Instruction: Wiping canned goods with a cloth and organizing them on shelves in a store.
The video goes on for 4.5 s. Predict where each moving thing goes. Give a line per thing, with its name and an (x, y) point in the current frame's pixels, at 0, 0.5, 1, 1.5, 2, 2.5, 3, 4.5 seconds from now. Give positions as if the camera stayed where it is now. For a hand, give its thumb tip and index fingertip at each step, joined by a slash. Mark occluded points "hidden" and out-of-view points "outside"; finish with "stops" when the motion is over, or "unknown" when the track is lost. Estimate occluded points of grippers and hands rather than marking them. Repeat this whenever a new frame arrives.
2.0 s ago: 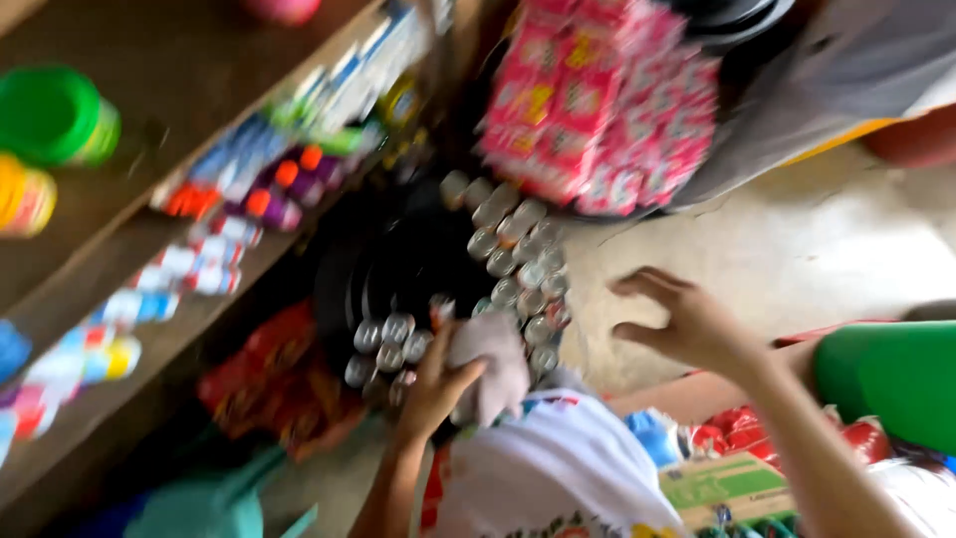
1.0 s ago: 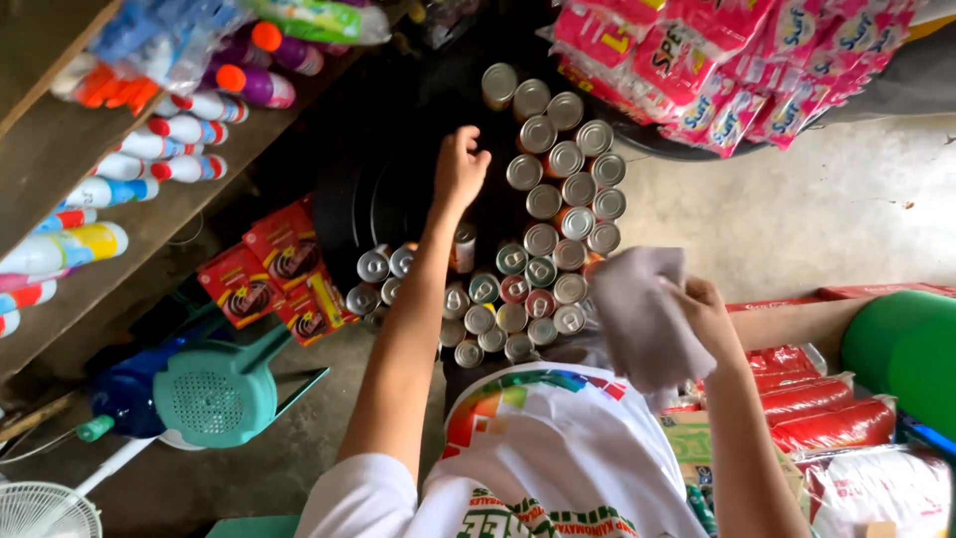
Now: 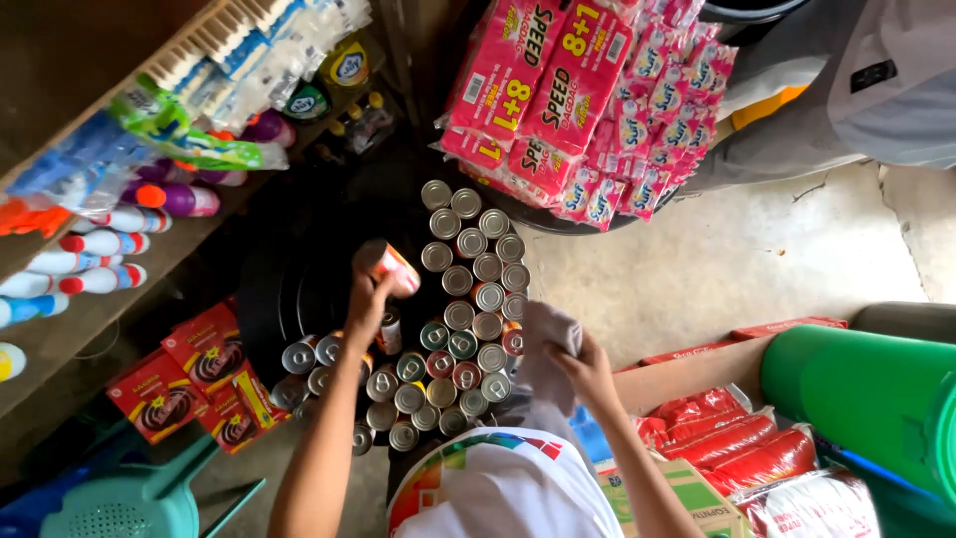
gray-lilac cloth: (547, 351) (411, 411) (400, 456) (443, 417) (396, 403) (409, 361) (418, 371) (463, 357)
red and yellow Lucky 7 can: (388, 269) hidden hidden hidden hidden hidden hidden (428, 391)
left hand: (399, 274)/(386, 257) (381, 387)/(402, 354) (370, 388)/(415, 371) (429, 365)/(457, 349) (384, 348)/(410, 324) (393, 351)/(408, 322) (407, 356)/(434, 327) (435, 374)/(438, 335)
right hand: (547, 355)/(548, 336) (415, 451)/(397, 410) (396, 496)/(367, 480) (434, 464)/(431, 417) (393, 466)/(378, 411) (396, 420)/(400, 353) (425, 410)/(413, 365) (452, 388)/(470, 334)

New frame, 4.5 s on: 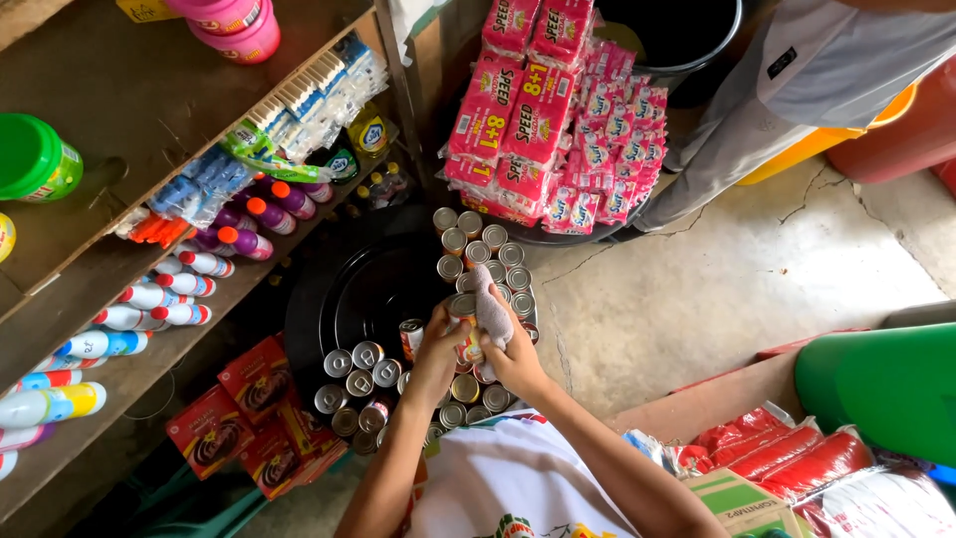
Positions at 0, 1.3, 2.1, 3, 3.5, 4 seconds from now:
gray-lilac cloth: (490, 309) (461, 352) (480, 364) (474, 375) stops
red and yellow Lucky 7 can: (465, 324) (407, 396) (404, 301) (406, 292) (411, 302) (411, 302)
left hand: (468, 325)/(467, 301) (384, 396)/(389, 382) (405, 308)/(382, 290) (402, 297)/(389, 276) (171, 89)/(163, 81) (159, 55)/(124, 29)
right hand: (484, 335)/(493, 287) (453, 382)/(441, 359) (484, 352)/(472, 343) (506, 322)/(501, 320) (507, 318)/(504, 315) (537, 326)/(531, 332)

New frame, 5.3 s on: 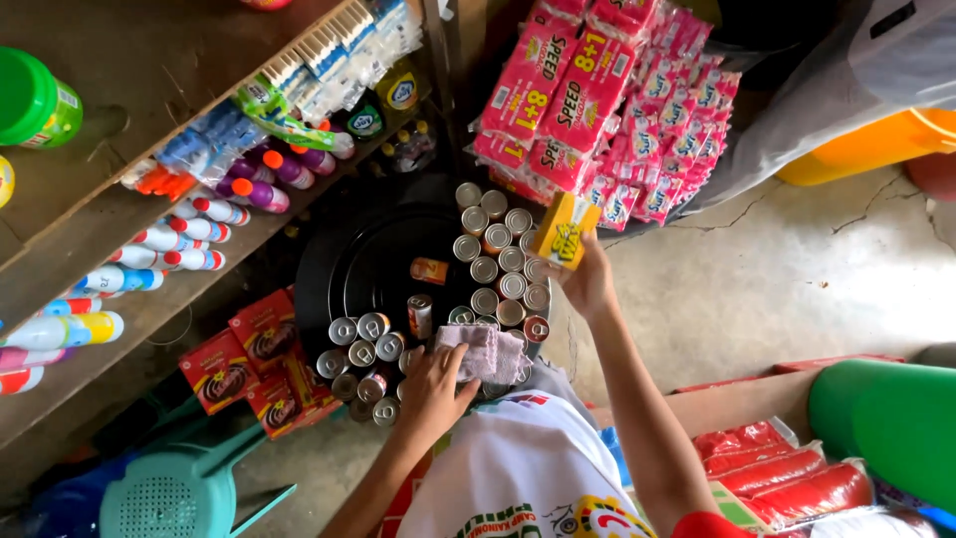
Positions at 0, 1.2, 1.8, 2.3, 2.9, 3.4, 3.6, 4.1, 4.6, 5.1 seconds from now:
small yellow box: (566, 230) (506, 170) (504, 164) (510, 160) (508, 165) (788, 262) hidden hidden hidden hidden
left hand: (475, 379)/(460, 344) (440, 429)/(416, 404) (434, 425)/(413, 402) (430, 419)/(411, 397) (431, 415)/(413, 394) (416, 418)/(405, 399) (416, 414)/(410, 408) (448, 433)/(432, 435) (466, 421)/(450, 423) (612, 334)/(594, 340)
right hand: (583, 233)/(569, 215) (518, 184)/(515, 146) (514, 180)/(532, 129) (518, 179)/(537, 128) (519, 179)/(534, 132) (737, 333)/(729, 314) (633, 391)/(624, 384) (571, 385)/(567, 383) (566, 387)/(567, 386) (745, 301)/(747, 294)

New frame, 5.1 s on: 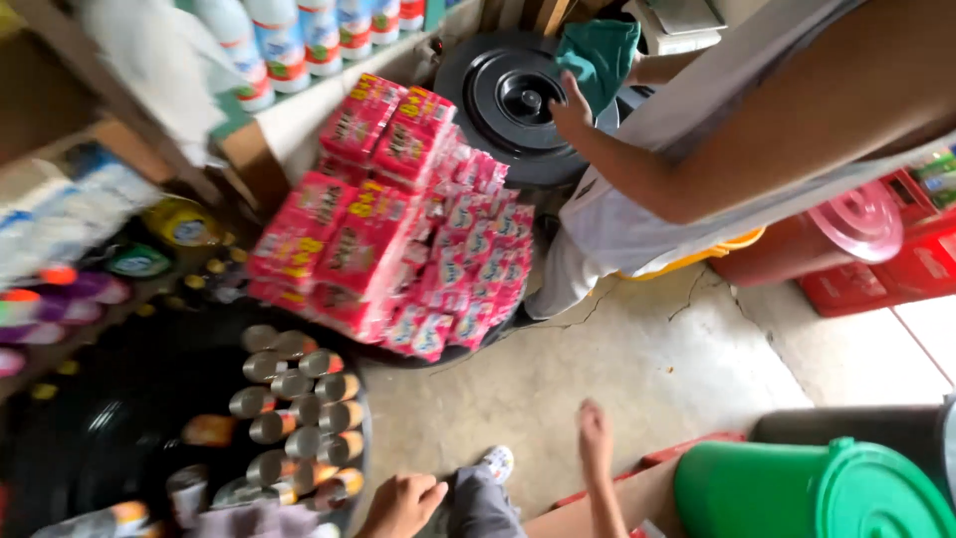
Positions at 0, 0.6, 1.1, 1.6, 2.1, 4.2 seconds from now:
small yellow box: hidden outside (106, 21) (332, 288) (334, 320) hidden
left hand: (443, 485)/(426, 494) (407, 251)/(399, 247) (230, 127)/(170, 37) (372, 339)/(349, 282) (363, 365)/(350, 309) outside
right hand: (583, 412)/(585, 404) (161, 206)/(122, 157) (393, 331)/(392, 306) (366, 309)/(357, 305) (362, 331)/(355, 328) (330, 322)/(321, 322)

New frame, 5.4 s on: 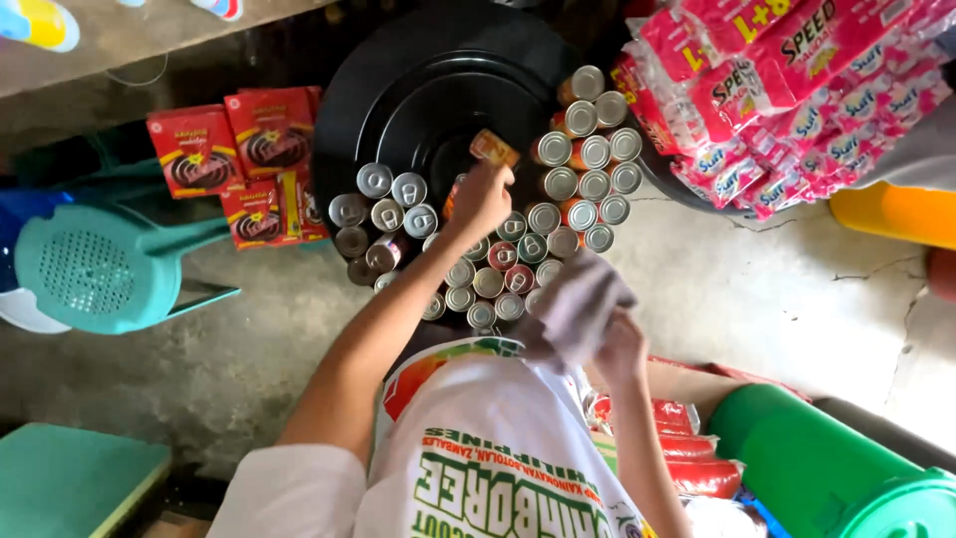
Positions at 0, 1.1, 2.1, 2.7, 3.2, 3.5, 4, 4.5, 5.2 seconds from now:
gray-lilac cloth: (577, 309) (563, 172) (591, 206) (584, 230) (548, 247) (580, 238) (559, 259) (583, 271) (594, 268)
red and yellow Lucky 7 can: (494, 149) (533, 247) (551, 216) (536, 238) (570, 209) (577, 206) (589, 201) (582, 227) (566, 244)
left hand: (505, 189)/(508, 180) (529, 199)/(561, 196) (542, 203)/(557, 189) (510, 202)/(563, 209) (530, 211)/(591, 221) (575, 227)/(597, 219) (565, 206)/(603, 204) (586, 276)/(594, 212) (565, 276)/(586, 216)
right hand: (623, 312)/(602, 300) (526, 261)/(560, 197) (557, 284)/(564, 239) (563, 301)/(586, 247) (572, 307)/(601, 255) (605, 301)/(646, 248) (556, 325)/(568, 295) (589, 330)/(608, 281) (599, 319)/(600, 276)

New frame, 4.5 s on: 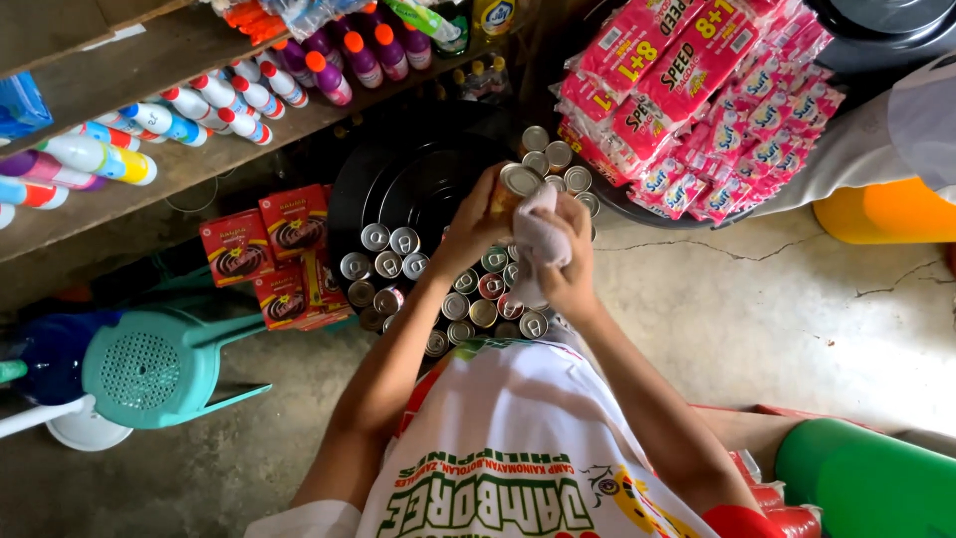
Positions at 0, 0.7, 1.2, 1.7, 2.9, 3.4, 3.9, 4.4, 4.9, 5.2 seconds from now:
gray-lilac cloth: (538, 242) (542, 236) (548, 203) (507, 242) (558, 231) (588, 247) (613, 260) (571, 233) (592, 282) (592, 285)
red and yellow Lucky 7 can: (514, 188) (507, 208) (496, 181) (473, 124) hidden hidden hidden hidden hidden hidden
left hand: (522, 218)/(517, 172) (513, 232)/(510, 173) (473, 182)/(486, 167) (472, 124)/(444, 93) outside unknown
right hand: (538, 263)/(536, 213) (543, 252)/(527, 208) (552, 190)/(532, 185) (514, 239)/(500, 221) (570, 237)/(566, 232) unknown

